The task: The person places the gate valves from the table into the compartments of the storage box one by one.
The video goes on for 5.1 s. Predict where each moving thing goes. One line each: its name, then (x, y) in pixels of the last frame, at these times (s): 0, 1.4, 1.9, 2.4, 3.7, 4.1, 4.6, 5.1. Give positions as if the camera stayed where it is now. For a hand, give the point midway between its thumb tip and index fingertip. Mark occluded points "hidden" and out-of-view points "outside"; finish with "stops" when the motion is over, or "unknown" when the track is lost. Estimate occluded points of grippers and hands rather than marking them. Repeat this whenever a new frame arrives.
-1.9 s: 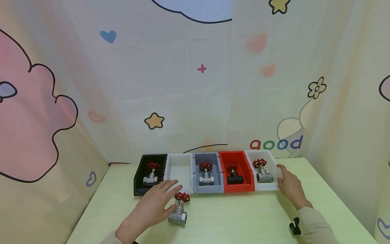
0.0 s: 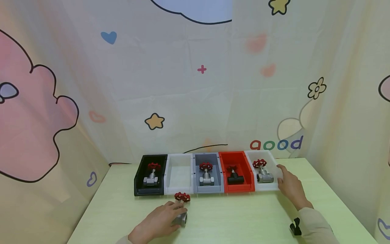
silver gate valve with red handwheel: (181, 209) (181, 209) (182, 209) (182, 209) (180, 195) (179, 187) (180, 179) (179, 174)
left hand: (187, 213) (186, 213) (186, 213) (186, 215) (186, 202) (185, 194) (186, 187) (186, 181)

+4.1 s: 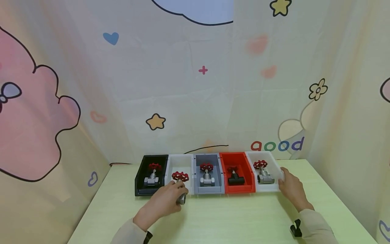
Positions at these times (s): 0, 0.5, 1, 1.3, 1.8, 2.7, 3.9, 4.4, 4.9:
silver gate valve with red handwheel: (180, 188) (180, 180) (179, 174) (179, 172) (179, 168) (182, 169) (182, 173) stops
left hand: (186, 195) (187, 187) (187, 182) (186, 178) (187, 175) stops

